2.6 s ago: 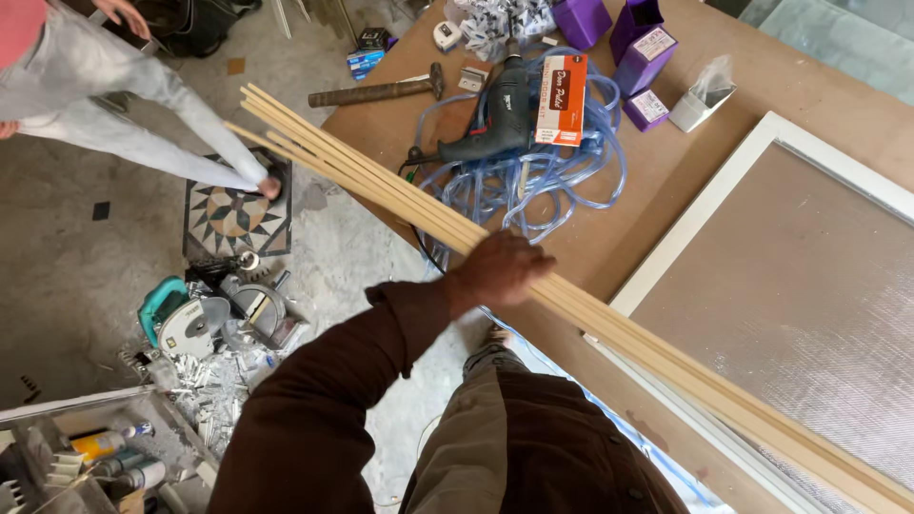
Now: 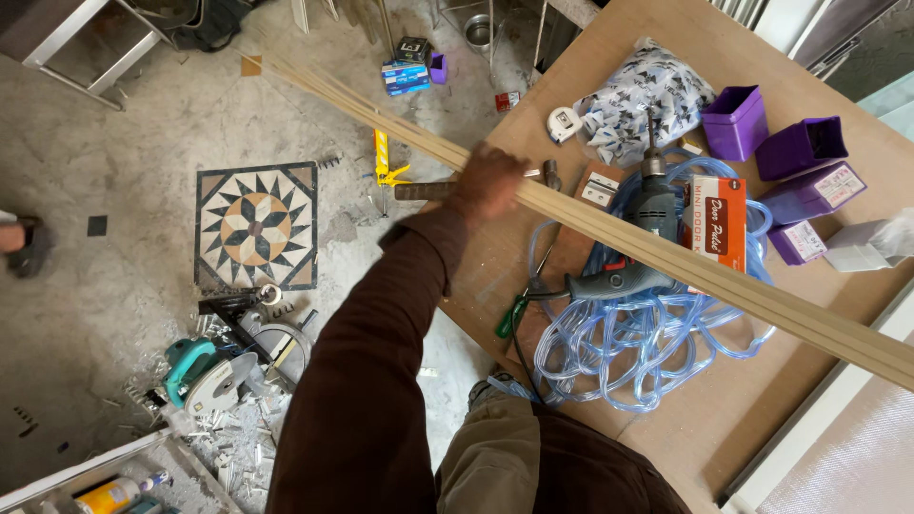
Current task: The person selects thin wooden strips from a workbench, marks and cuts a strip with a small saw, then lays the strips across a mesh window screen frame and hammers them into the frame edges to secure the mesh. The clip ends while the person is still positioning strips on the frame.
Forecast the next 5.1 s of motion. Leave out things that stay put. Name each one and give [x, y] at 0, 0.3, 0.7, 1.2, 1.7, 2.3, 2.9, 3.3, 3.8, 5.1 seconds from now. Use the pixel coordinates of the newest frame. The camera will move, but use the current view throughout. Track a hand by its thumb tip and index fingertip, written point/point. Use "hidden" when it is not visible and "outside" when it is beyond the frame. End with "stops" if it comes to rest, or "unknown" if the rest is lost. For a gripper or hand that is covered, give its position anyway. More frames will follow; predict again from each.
bundle of thin wooden strips: [571, 211] [602, 200] [656, 181] [697, 206] [692, 185] [669, 182] stops
small orange saw blade: hidden [885, 363] outside outside outside outside outside outside outside hidden
long thin wooden strip: hidden hidden hidden hidden hidden [686, 389] [659, 397] [648, 415] [612, 365] [690, 452]
left hand: [514, 195]/[525, 164] [591, 199]/[597, 176] [604, 159]/[613, 147] [593, 183]/[626, 148] [591, 168]/[614, 150] [614, 329]/[627, 311] [518, 365]/[519, 355] [494, 364]/[470, 358] [511, 354]/[518, 341] [541, 324]/[552, 314]

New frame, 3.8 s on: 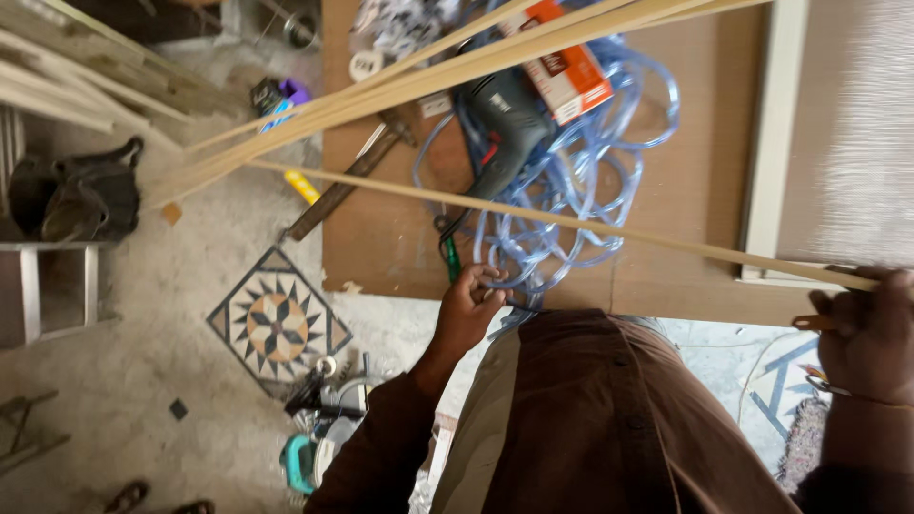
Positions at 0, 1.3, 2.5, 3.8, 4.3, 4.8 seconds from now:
small orange saw blade: [828, 323] hidden outside [823, 256] [866, 244] [792, 266]
long thin wooden strip: [600, 228] [717, 250] [807, 220] [670, 246] [682, 244] [731, 270]
left hand: [499, 290]/[497, 275] [509, 246]/[514, 230] [613, 224]/[613, 210] [688, 254]/[664, 247] [689, 249]/[663, 242] [744, 283]/[708, 273]
right hand: [897, 285]/[860, 294] outside outside [818, 264]/[832, 253] [837, 268]/[865, 250] [794, 313]/[819, 274]

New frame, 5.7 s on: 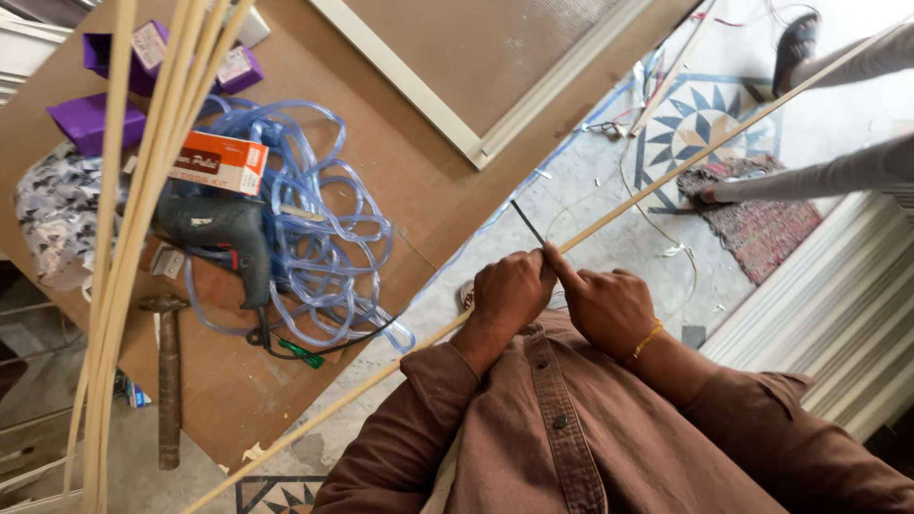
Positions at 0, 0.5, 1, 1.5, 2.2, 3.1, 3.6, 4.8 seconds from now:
small orange saw blade: [538, 237] [601, 296] [660, 342] [667, 347] [731, 263] [693, 246] [674, 241] hidden
long thin wooden strip: [550, 256] [601, 308] [641, 333] [644, 328] [572, 397] [581, 375] [547, 378] [487, 428]
left hand: [550, 260]/[535, 267] [600, 312]/[587, 317] [641, 339]/[626, 343] [645, 335]/[629, 340] [674, 347]/[655, 337] [893, 402]/[884, 371] [886, 429]/[898, 405] outside/[329, 492]
right hand: [584, 294]/[556, 249] [634, 337]/[609, 295] [695, 379]/[666, 337] [700, 385]/[673, 346] [715, 336]/[715, 297] [759, 318]/[750, 286] [764, 308]/[760, 275] [785, 292]/[778, 270]

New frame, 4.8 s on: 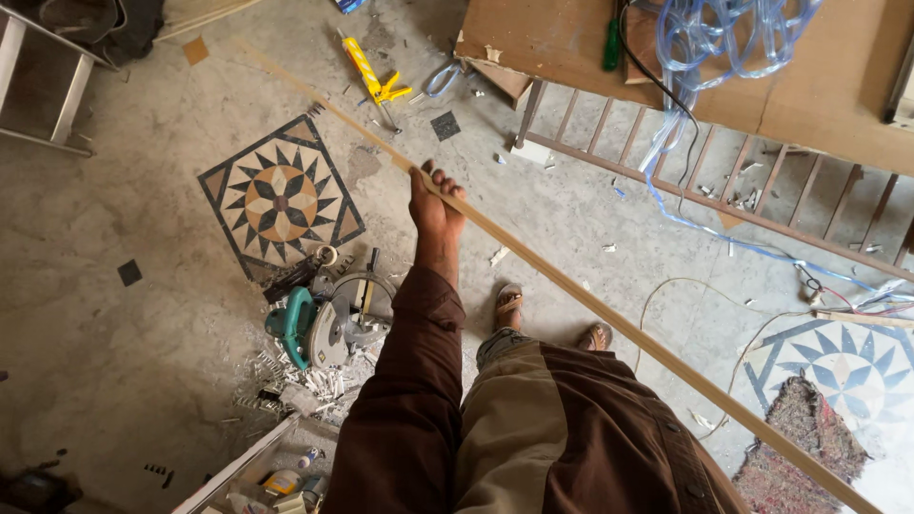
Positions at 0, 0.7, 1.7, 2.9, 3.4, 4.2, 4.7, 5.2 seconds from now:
small orange saw blade: hidden [864, 499] outside outside outside outside outside outside
long thin wooden strip: [550, 271] [761, 60] [686, 303] [661, 318] [668, 275] [680, 200] [786, 230] [747, 247]
left hand: [407, 163]/[427, 155] [752, 152]/[746, 138] [780, 340]/[776, 333] [756, 349]/[739, 342] [775, 305]/[760, 300] [790, 229]/[772, 224] [786, 239]/[776, 230] [744, 250]/[730, 242]
right hand: [833, 482]/[841, 469] [776, 467]/[798, 455] [833, 425]/[846, 386] [813, 406]/[811, 365] [813, 353]/[815, 314] [819, 276]/[836, 231] [862, 298]/[889, 263] outside

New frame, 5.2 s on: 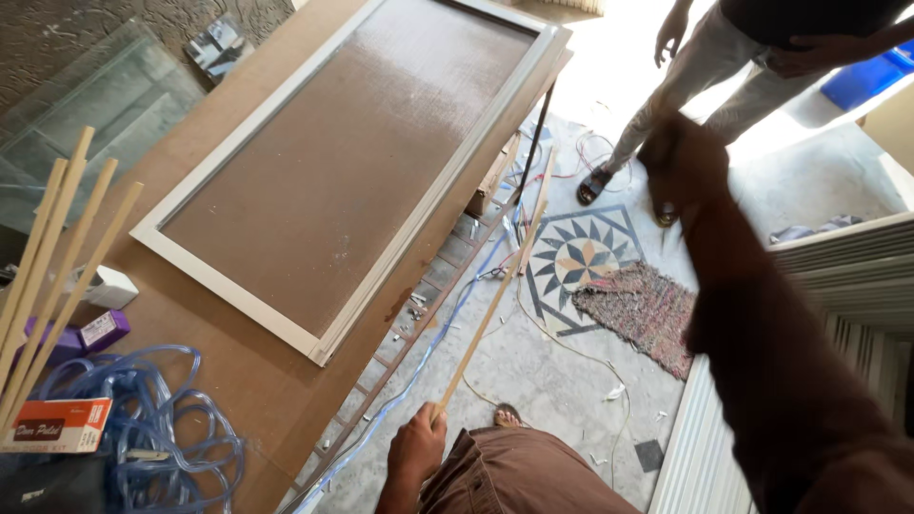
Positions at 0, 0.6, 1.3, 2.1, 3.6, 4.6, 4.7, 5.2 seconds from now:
small orange saw blade: [671, 214] [564, 248] [423, 408] hidden [250, 383] stops
long thin wooden strip: [443, 407] [419, 485] outside outside outside outside outside outside
long thin wooden strip: hidden hidden hidden hidden hidden [610, 203] [631, 182] [618, 246]
short wooden strip offcut: hidden hidden hidden [382, 392] [207, 356] stops
left hand: [443, 416]/[436, 416] [445, 414]/[437, 415] [470, 420]/[459, 417] [457, 477]/[451, 487] outside outside outside outside
right hand: [640, 132]/[644, 118] [559, 293]/[550, 285] [480, 405]/[466, 409] [515, 403]/[500, 406] [465, 444]/[448, 433] [606, 154]/[593, 156] [626, 135]/[621, 143] [621, 225]/[625, 223]

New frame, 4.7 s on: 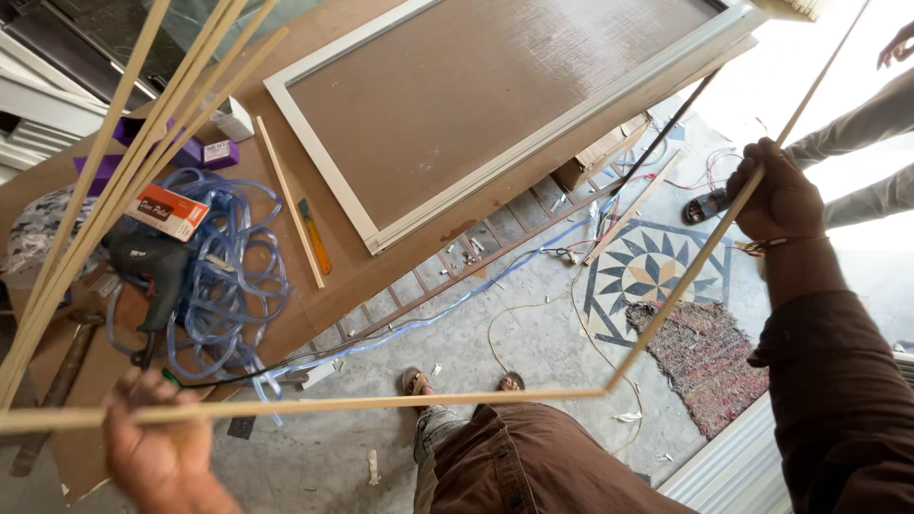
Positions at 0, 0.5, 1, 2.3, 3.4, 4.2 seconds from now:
long thin wooden strip: [228, 410] [191, 465] [402, 325] [459, 67] [388, 163] [388, 163]
long thin wooden strip: [745, 197] [699, 262] [709, 354] [643, 227] [500, 154] [523, 87]
left hand: [107, 399]/[133, 383] outside/[45, 503] [404, 331]/[392, 323] [469, 51]/[472, 22] [549, 151]/[540, 148] [618, 100]/[595, 112]
right hand: [765, 144]/[755, 150] [713, 242]/[719, 242] [687, 341]/[689, 336] [622, 358]/[624, 357] [656, 130]/[659, 123] [714, 60]/[709, 57]

